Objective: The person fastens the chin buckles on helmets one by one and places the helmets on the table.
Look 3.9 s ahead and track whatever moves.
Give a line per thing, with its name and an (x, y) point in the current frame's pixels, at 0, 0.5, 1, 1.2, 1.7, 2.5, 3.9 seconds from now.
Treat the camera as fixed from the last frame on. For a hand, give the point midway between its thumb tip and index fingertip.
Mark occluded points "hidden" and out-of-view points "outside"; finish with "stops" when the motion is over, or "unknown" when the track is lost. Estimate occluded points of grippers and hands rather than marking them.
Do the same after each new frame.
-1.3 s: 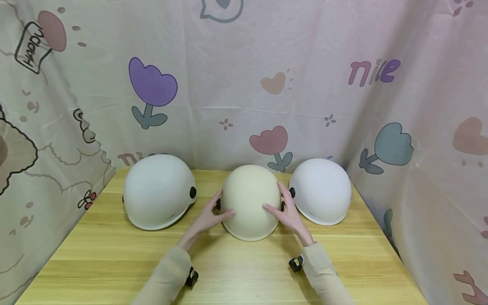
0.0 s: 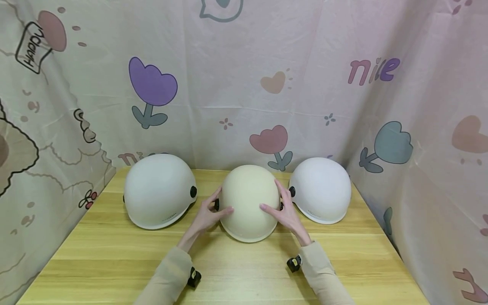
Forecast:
left hand: (220, 198) (221, 197) (219, 198) (218, 199) (217, 199) (217, 196) (217, 188)
right hand: (265, 194) (267, 193) (268, 193) (267, 192) (268, 191) (268, 190) (271, 186)

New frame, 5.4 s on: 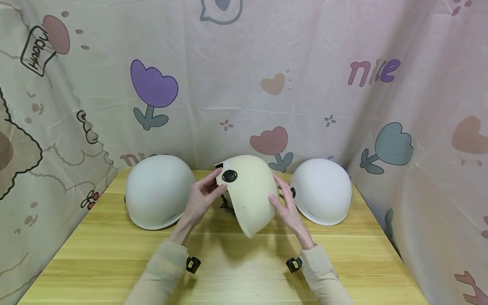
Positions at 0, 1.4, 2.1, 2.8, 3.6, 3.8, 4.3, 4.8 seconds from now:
left hand: (218, 178) (226, 189) (225, 201) (221, 204) (213, 201) (212, 199) (209, 198) (207, 197)
right hand: (268, 187) (273, 184) (278, 181) (276, 182) (277, 188) (278, 190) (276, 195) (274, 199)

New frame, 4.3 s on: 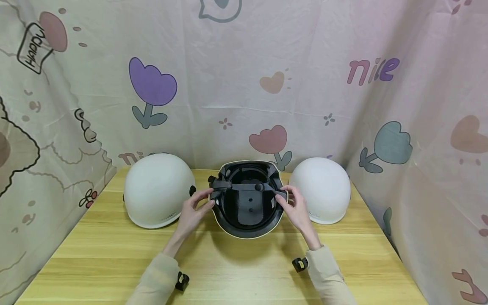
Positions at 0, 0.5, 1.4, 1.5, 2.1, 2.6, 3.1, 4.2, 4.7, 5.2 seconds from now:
right hand: (275, 194) (274, 198) (274, 195) (273, 194) (263, 185) (250, 182) (239, 179) (221, 184) (223, 176) (230, 174)

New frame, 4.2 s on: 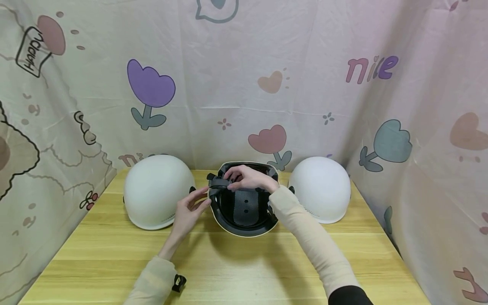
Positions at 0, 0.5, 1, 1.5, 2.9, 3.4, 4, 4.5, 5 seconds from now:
right hand: (220, 184) (222, 177) (229, 174) (238, 171) (252, 174) (255, 178) (260, 184) (259, 187) unknown

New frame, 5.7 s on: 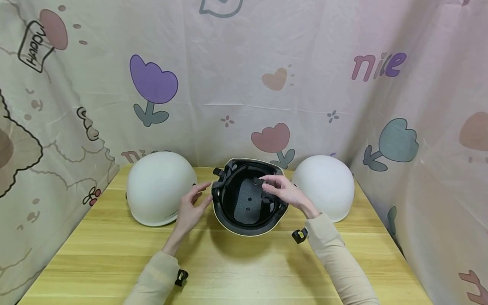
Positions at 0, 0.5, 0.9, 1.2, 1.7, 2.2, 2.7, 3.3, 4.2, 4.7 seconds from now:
left hand: (205, 190) (206, 184) (206, 188) (205, 192) (203, 190) (209, 192) (207, 183) (204, 174) (217, 172) (228, 179)

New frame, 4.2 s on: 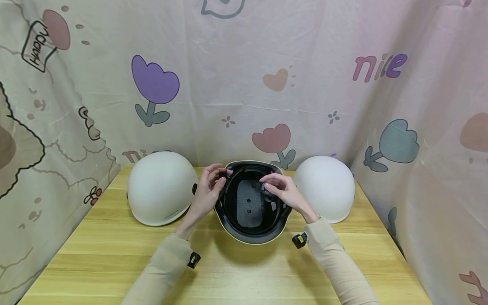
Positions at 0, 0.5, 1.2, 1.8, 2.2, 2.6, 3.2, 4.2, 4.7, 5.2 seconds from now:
left hand: (218, 172) (228, 179) (231, 182) (232, 181) (235, 186) (234, 187) (233, 192) stops

